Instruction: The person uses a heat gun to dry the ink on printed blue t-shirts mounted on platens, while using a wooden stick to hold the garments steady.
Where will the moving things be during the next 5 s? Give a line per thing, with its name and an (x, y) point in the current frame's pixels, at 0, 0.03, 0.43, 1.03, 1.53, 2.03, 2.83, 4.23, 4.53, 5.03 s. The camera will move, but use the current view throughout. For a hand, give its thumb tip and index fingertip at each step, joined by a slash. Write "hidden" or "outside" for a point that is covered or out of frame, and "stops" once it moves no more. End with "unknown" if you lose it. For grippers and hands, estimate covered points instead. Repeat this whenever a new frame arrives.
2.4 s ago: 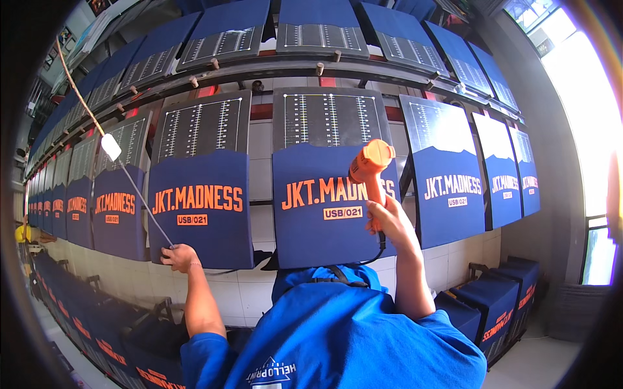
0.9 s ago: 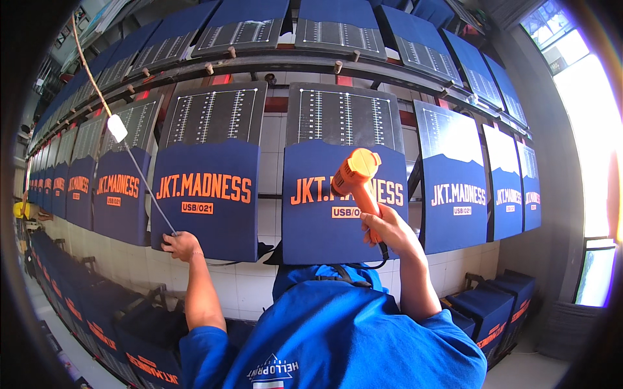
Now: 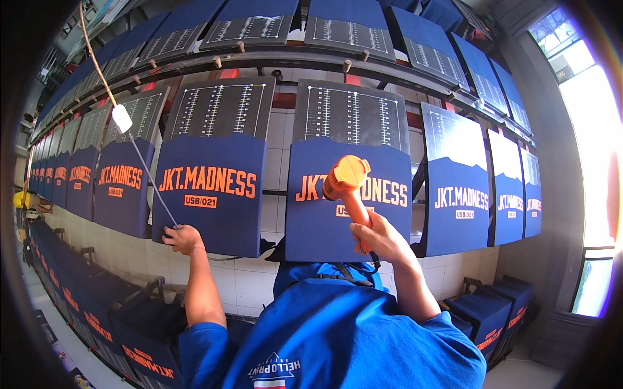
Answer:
orange heat gun: (348, 185) (346, 185) (348, 167) (340, 168) (350, 179) (345, 164) (319, 185) (355, 189) (361, 186) (370, 179)
power cord with white socket: (122, 119) (122, 118) (129, 113) (138, 101) (141, 96) (147, 97) (125, 133) (108, 159) (106, 163) (107, 167)
left hand: (174, 228)/(165, 230) (175, 228)/(165, 229) (178, 224)/(168, 225) (181, 217)/(171, 218) (183, 213)/(172, 213) (188, 213)/(177, 214) (185, 241)/(174, 242) (183, 254)/(172, 256) stops
right hand: (353, 225)/(354, 226) (352, 225)/(353, 226) (350, 203)/(353, 207) (344, 207)/(347, 209) (358, 219)/(360, 220) (349, 201)/(352, 205) (330, 222)/(335, 225) (365, 224)/(367, 226) (367, 222)/(370, 224) (374, 215)/(376, 217)

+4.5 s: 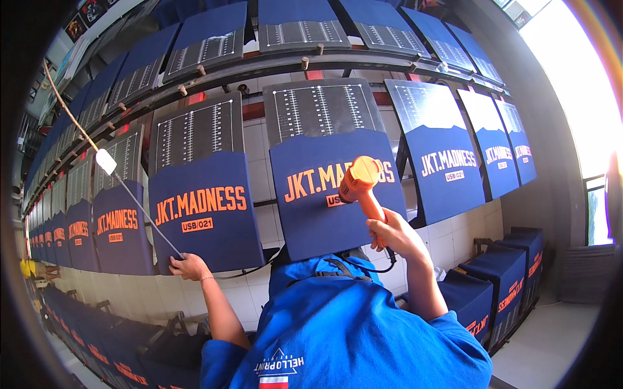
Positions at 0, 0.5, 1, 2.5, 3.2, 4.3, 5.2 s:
orange heat gun: (362, 186) (371, 179) (392, 181) (382, 170) (381, 183) (368, 169) (376, 189)
power cord with white socket: (106, 161) (107, 166) (114, 199) (121, 195) (126, 189) (131, 180) (130, 186)
left hand: (181, 255)/(171, 257) (181, 254)/(172, 254) (192, 265)/(186, 267) (179, 282)/(173, 286) (174, 278)/(168, 283) (178, 272)/(170, 276) (179, 274)/(170, 279)
right hand: (368, 222)/(371, 224) (375, 215)/(377, 217) (393, 218)/(394, 219) (384, 203)/(384, 206) (387, 217)/(386, 220) (367, 201)/(366, 205) (379, 224)/(380, 228)

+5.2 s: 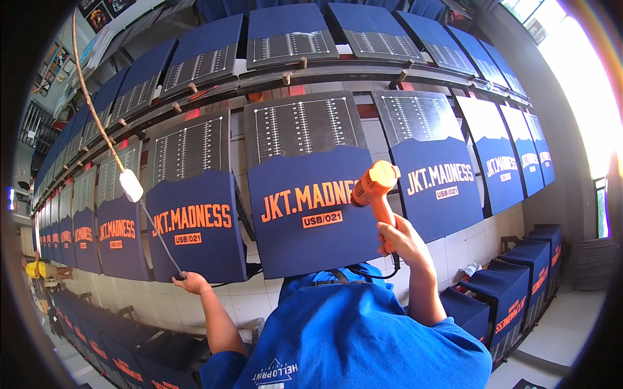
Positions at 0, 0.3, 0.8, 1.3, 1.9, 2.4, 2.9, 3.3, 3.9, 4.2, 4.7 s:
orange heat gun: (377, 190) (362, 191) (365, 173) (359, 176) (353, 174) (364, 190) (355, 168) (358, 185) (347, 184) (348, 191) (345, 169)
power cord with white socket: (131, 185) (138, 179) (144, 177) (152, 178) (164, 174) (161, 162) (164, 157) (170, 153) (170, 152) (173, 151) (179, 143)
left hand: (179, 273)/(171, 278) (181, 270)/(174, 274) (187, 269)/(178, 273) (191, 272)/(180, 276) (194, 274)/(182, 278) (193, 265)/(181, 267) (194, 260)/(181, 263) (194, 259)/(181, 261) (196, 258)/(182, 260) (196, 256)/(183, 259) (197, 249)/(183, 251)
right hand: (379, 224)/(380, 228) (367, 224)/(368, 228) (364, 206)/(366, 209) (362, 208)/(363, 214) (357, 204)/(359, 210) (369, 222)/(370, 227) (360, 198)/(362, 205) (367, 218)/(369, 223) (358, 217)/(361, 222) (356, 226)/(359, 228) (349, 204)/(353, 209)

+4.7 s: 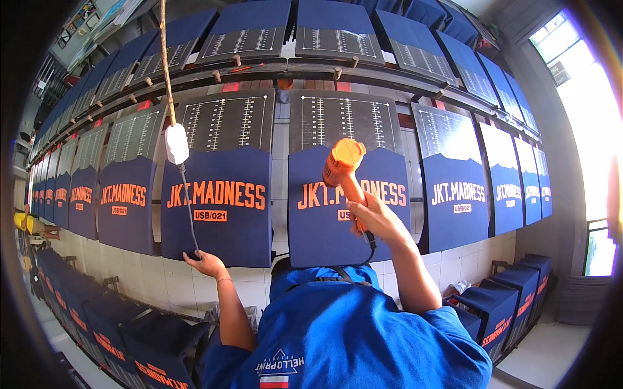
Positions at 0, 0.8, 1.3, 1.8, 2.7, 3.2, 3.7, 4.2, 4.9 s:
orange heat gun: (344, 169) (326, 180) (321, 196) (317, 180) (364, 205) (368, 206) (388, 206) (398, 211) (389, 215)
power cord with white socket: (177, 144) (182, 137) (182, 138) (185, 138) (178, 137) (175, 135) (165, 136) (157, 138) (176, 132)
right hand: (348, 205)/(351, 209) (334, 217)/(338, 218) (332, 233)/(337, 236) (326, 216)/(331, 218) (368, 241)/(368, 241) (371, 242)/(371, 242) (387, 242)/(387, 243) (399, 245)/(396, 245) (389, 250)/(388, 248)

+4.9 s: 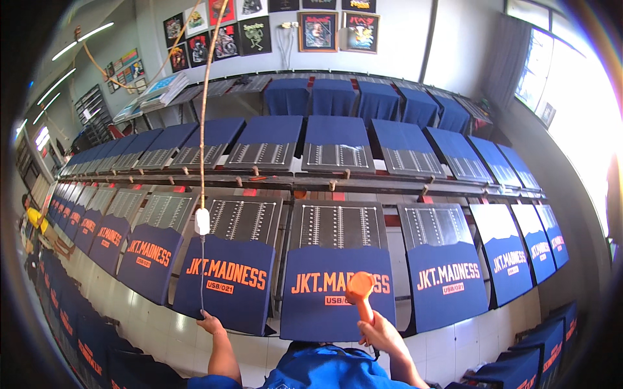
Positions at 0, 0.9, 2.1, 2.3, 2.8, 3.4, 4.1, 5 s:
orange heat gun: (360, 294) (269, 277) (257, 261) (254, 267) (252, 279) (244, 259) (236, 256) (230, 256)
power cord with white socket: (202, 222) (138, 220) (164, 224) (135, 210) (140, 218) (143, 221) (150, 217) (161, 214)
left hand: (200, 309)/(199, 316) (131, 283)/(132, 286) (134, 285)/(132, 286) stops
right hand: (360, 322)/(363, 322) (265, 306)/(267, 312) (246, 282)/(247, 291) (243, 289)/(245, 298) (241, 302)/(244, 309) (236, 282)/(239, 290) (228, 278)/(233, 286) (222, 278)/(225, 287)

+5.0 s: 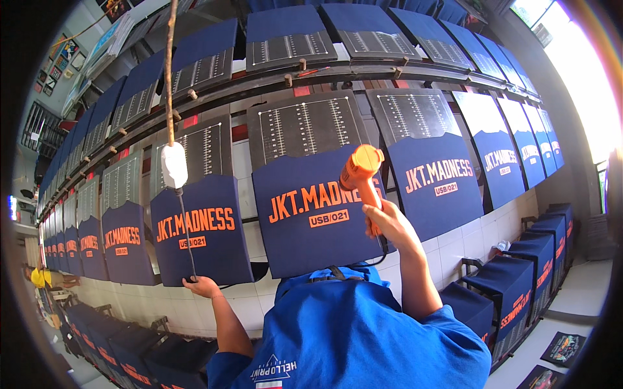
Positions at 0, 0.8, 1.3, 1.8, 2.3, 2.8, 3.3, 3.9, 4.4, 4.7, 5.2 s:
orange heat gun: (362, 174) (355, 187) (347, 193) (339, 174) (331, 186) (328, 198) (317, 173) (310, 192) (299, 201) (295, 186) (282, 191)
power cord with white socket: (174, 165) (112, 192) (153, 158) (152, 153) (155, 149) (155, 147) (166, 146) stops
left hand: (190, 277)/(183, 278) (152, 285)/(150, 284) (159, 274)/(160, 275) stops
right hand: (365, 207)/(368, 215) (360, 217)/(363, 226) (351, 225)/(354, 233) (343, 205)/(346, 214) (337, 219)/(340, 227) (337, 232)/(341, 237) (323, 206)/(328, 216) (321, 226)/(328, 233) (310, 235)/(319, 240) (304, 220)/(311, 227) (293, 223)/(302, 229)

